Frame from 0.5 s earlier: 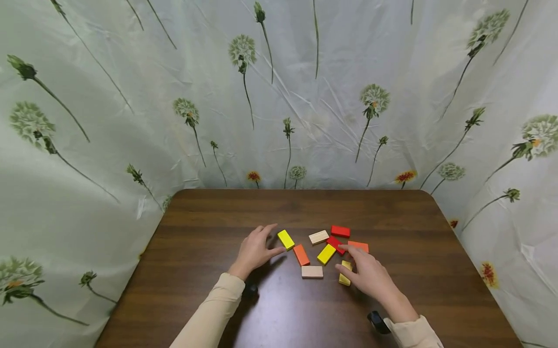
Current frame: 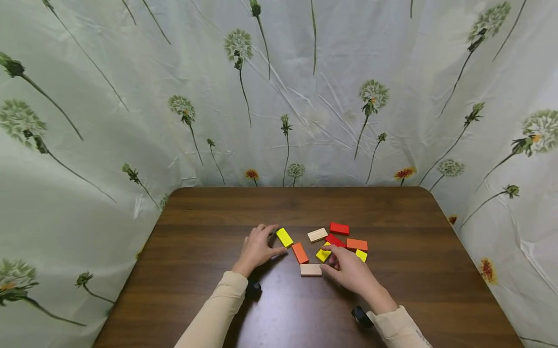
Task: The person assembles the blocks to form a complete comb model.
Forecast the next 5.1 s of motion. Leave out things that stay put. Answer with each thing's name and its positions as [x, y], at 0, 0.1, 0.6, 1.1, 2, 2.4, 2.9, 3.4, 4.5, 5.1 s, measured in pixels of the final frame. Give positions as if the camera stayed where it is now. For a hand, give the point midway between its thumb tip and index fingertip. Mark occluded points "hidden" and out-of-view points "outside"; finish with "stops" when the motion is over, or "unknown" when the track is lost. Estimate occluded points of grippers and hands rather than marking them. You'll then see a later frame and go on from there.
yellow rectangular block: [284, 237] [284, 237] [284, 237] [284, 237] [268, 227] [265, 230] [267, 229] stops
left hand: [281, 239] [282, 241] [282, 241] [281, 241] [264, 230] [262, 232] [262, 229] stops
right hand: [319, 261] [316, 261] [307, 255] [302, 255] [299, 256] [300, 256] [300, 256] [297, 254] [295, 254] [290, 252]

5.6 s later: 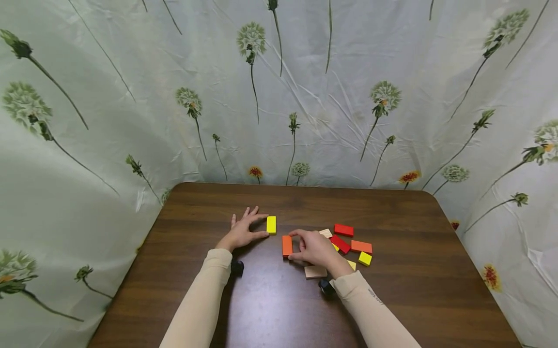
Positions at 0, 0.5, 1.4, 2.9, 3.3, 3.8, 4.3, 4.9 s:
orange rectangular block: [288, 246] [278, 245] [273, 244] stops
right hand: [286, 249] [276, 248] [272, 247] [271, 245] [271, 244] [271, 243] [275, 241] [298, 241]

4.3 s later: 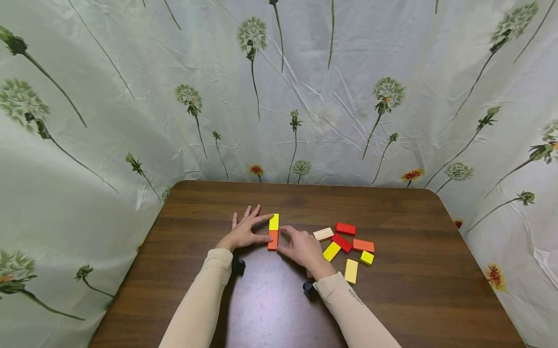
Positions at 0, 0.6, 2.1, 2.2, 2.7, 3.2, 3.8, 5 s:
pale natural wood block: [322, 269] [322, 269] [318, 268] [318, 268] [319, 270] [318, 270] [317, 270] [284, 263]
right hand: [276, 240] [299, 240] [316, 273] [316, 273] [319, 265] [316, 272] [315, 273] [282, 266]

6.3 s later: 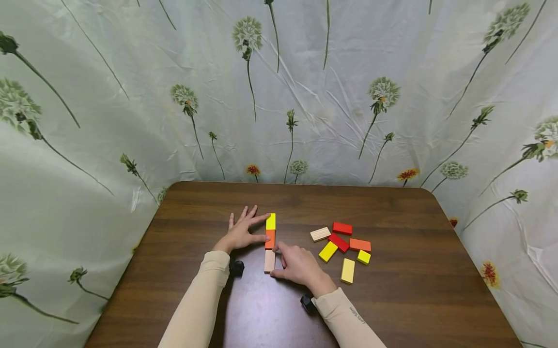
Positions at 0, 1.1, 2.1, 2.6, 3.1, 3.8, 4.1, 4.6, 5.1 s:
right hand: [269, 265] [268, 263] [270, 259] [270, 258] [291, 250] [330, 248] [344, 250] [365, 255] [368, 260]

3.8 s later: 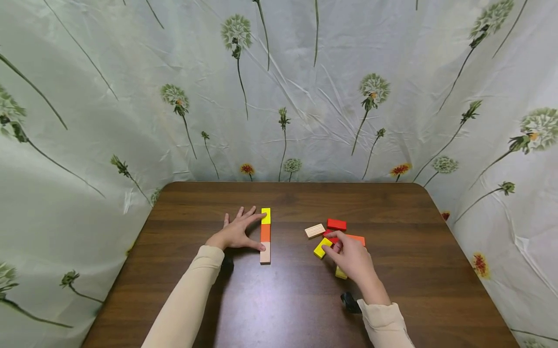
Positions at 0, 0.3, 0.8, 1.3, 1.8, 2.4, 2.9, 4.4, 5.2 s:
right hand: [323, 245] [338, 247] [359, 251] [361, 255] [361, 256] [359, 257] [361, 257] [365, 254] [372, 254]

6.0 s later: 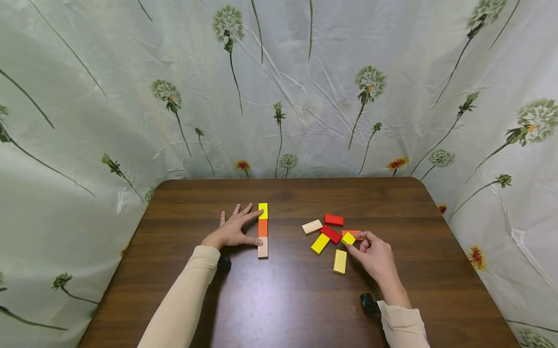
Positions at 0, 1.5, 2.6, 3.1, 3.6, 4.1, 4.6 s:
small yellow cube: [348, 239] [284, 260] [263, 266] stops
right hand: [352, 244] [285, 264] [265, 268] stops

